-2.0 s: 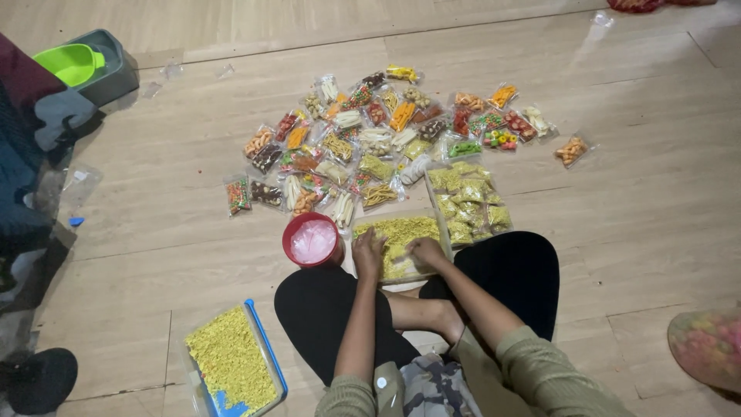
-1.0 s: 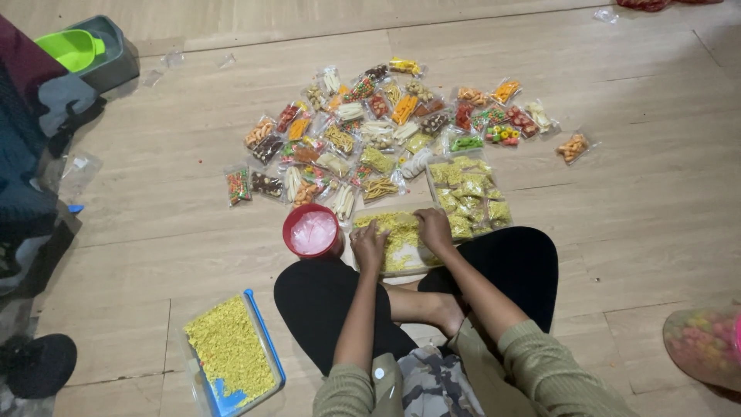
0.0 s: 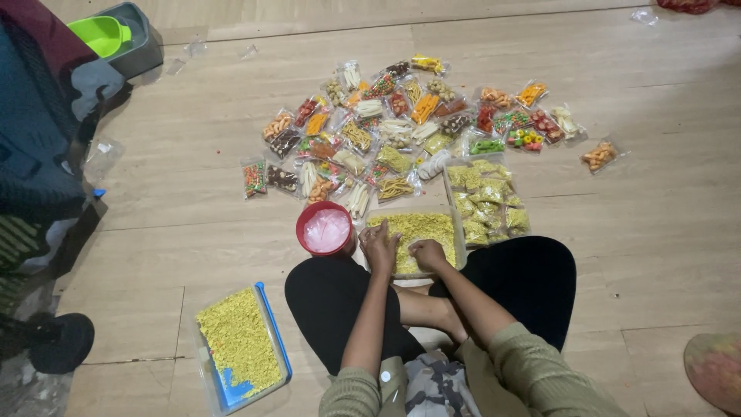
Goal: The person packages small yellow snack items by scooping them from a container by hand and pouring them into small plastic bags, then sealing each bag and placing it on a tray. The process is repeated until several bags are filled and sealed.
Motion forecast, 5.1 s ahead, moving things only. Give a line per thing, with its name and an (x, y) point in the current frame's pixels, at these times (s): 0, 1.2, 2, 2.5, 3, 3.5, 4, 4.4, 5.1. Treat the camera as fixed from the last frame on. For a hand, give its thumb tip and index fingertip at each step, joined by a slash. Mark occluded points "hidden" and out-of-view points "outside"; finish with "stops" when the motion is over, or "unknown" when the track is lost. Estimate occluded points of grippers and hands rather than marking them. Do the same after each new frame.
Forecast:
small clear plastic bag of yellow snacks: (388, 236) (400, 237) (395, 237) (397, 239) (396, 242) (395, 240) (403, 237) (406, 233) (392, 237)
small white plastic spoon: (411, 244) (422, 228) hidden hidden hidden (427, 235) (425, 223) (422, 218) (421, 232)
left hand: (402, 235)/(387, 220) (414, 244)/(403, 225) (405, 233)/(398, 223) (409, 241)/(396, 229) (403, 237)/(394, 233) (403, 235)/(392, 232) (416, 236)/(402, 229) (417, 232)/(403, 227) (402, 232)/(389, 233)
right hand: (413, 251)/(409, 251) (428, 229)/(422, 227) (444, 242)/(442, 240) (421, 268)/(417, 263) (415, 267)/(413, 266) (433, 236)/(428, 236) (432, 226)/(426, 225) (428, 220)/(422, 217) (427, 247)/(424, 242)

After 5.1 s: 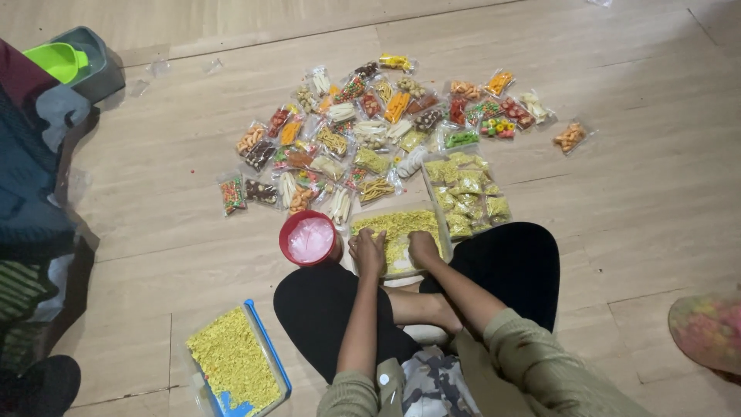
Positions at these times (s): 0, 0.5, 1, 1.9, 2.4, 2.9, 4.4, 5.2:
small clear plastic bag of yellow snacks: (376, 237) (377, 237) (379, 238) (379, 239) (397, 241) (405, 247) stops
left hand: (386, 232)/(373, 233) (386, 231)/(374, 232) (391, 236)/(376, 235) (388, 234)/(374, 234) (409, 242)/(396, 237) (401, 244)/(399, 236) (406, 246)/(403, 246) (405, 246)/(404, 246)
right hand: (413, 244)/(409, 239) (406, 242)/(403, 239) (412, 224)/(409, 225) (419, 227)/(412, 222) (408, 246)/(401, 238) (412, 244)/(408, 237) stops

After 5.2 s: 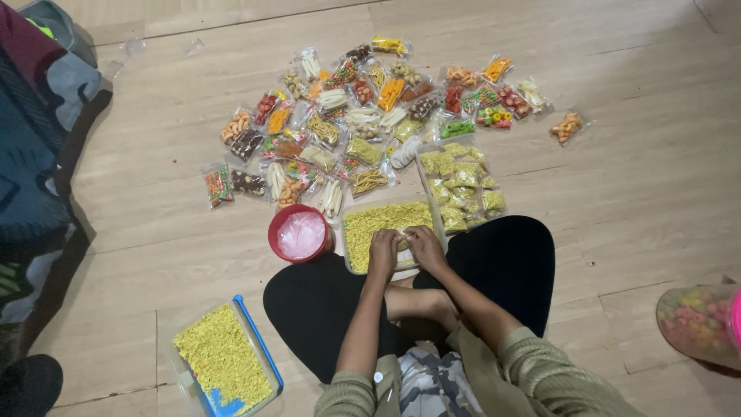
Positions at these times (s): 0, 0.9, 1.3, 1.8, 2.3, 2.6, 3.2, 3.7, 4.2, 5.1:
small clear plastic bag of yellow snacks: (402, 241) (402, 242) (404, 243) (404, 244) (401, 238) (399, 236) (426, 193) (467, 177) stops
left hand: (401, 238)/(399, 238) (399, 240)/(397, 238) (400, 239)/(398, 238) (397, 233)/(396, 235) (410, 248)/(400, 237) (407, 243)/(399, 230) (391, 230)/(388, 229) (392, 232)/(390, 230) (371, 225)/(367, 223) (351, 223)/(353, 219)
right hand: (407, 238)/(404, 233) (407, 238)/(407, 236) (409, 237)/(407, 233) (410, 230)/(407, 226) (406, 233)/(409, 219) (406, 232)/(412, 224) (441, 196)/(442, 198) (466, 173)/(475, 168) (404, 242)/(401, 238) (406, 241)/(401, 238)

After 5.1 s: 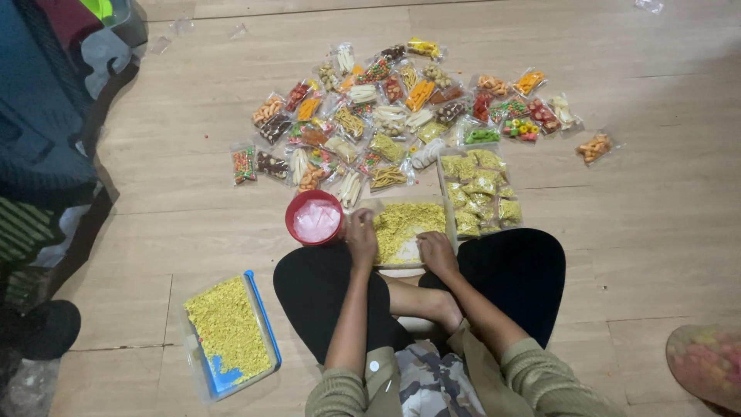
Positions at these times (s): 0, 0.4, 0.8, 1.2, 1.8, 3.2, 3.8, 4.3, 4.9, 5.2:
small clear plastic bag: (368, 210) (412, 236) (416, 240) (413, 241) (414, 244) (414, 248) (413, 246) (385, 224) stops
left hand: (369, 217)/(372, 213) (405, 234)/(408, 223) (409, 234)/(406, 232) (401, 233)/(400, 232) (400, 233)/(397, 231) (422, 257)/(419, 235) (420, 256)/(419, 233) (401, 227)/(394, 214) (389, 221)/(377, 212) (392, 222)/(380, 213)
right hand: (421, 241)/(417, 237) (430, 235)/(422, 228) (425, 234)/(425, 232) (427, 231)/(426, 229) (429, 232)/(430, 230) (419, 242)/(421, 246) (421, 247)/(421, 243) (427, 234)/(430, 239) (433, 243)/(435, 239) (435, 231)/(438, 228)

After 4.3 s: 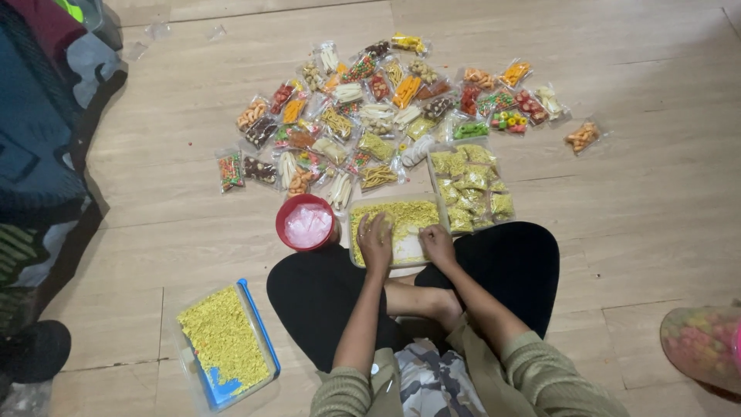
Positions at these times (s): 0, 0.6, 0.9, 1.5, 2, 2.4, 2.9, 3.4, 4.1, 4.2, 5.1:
small clear plastic bag: (377, 225) (370, 227) (373, 227) (376, 227) (376, 226) (378, 225) (388, 224) (395, 224) (372, 223) stops
small white plastic spoon: (421, 231) (417, 234) (416, 231) (415, 221) (415, 216) (413, 218) (420, 214) (418, 210) hidden hidden (413, 211)
left hand: (394, 227)/(387, 214) (381, 222)/(369, 213) (384, 223)/(372, 214) (385, 223)/(373, 214) (386, 222)/(372, 214) (389, 223)/(375, 213) (400, 231)/(390, 216) (408, 227)/(397, 214) (386, 226)/(374, 215) stops
right hand: (420, 232)/(423, 237) (427, 241)/(429, 236) (428, 229)/(431, 226) (415, 229)/(410, 228) (415, 220)/(411, 218) (409, 224)/(407, 221) (420, 216)/(419, 214) (421, 213)/(418, 212) (424, 229)/(425, 227) (417, 232)/(417, 231) (415, 212)/(413, 212)

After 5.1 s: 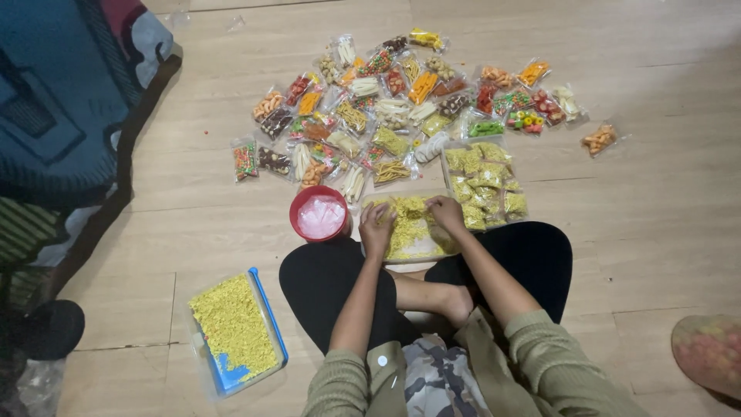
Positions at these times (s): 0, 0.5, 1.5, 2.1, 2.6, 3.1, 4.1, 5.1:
left hand: (397, 214)/(385, 203) (408, 219)/(397, 206) (398, 216)/(388, 207) (400, 216)/(391, 208) (400, 224)/(398, 211) (408, 226)/(403, 213) (394, 210)/(376, 199) (393, 213)/(383, 208)
right hand: (427, 206)/(424, 206) (420, 201)/(416, 200) (435, 220)/(433, 218) (425, 221)/(421, 218) (427, 210)/(422, 210) (427, 210)/(422, 210) (434, 225)/(433, 221) (426, 220)/(421, 220)

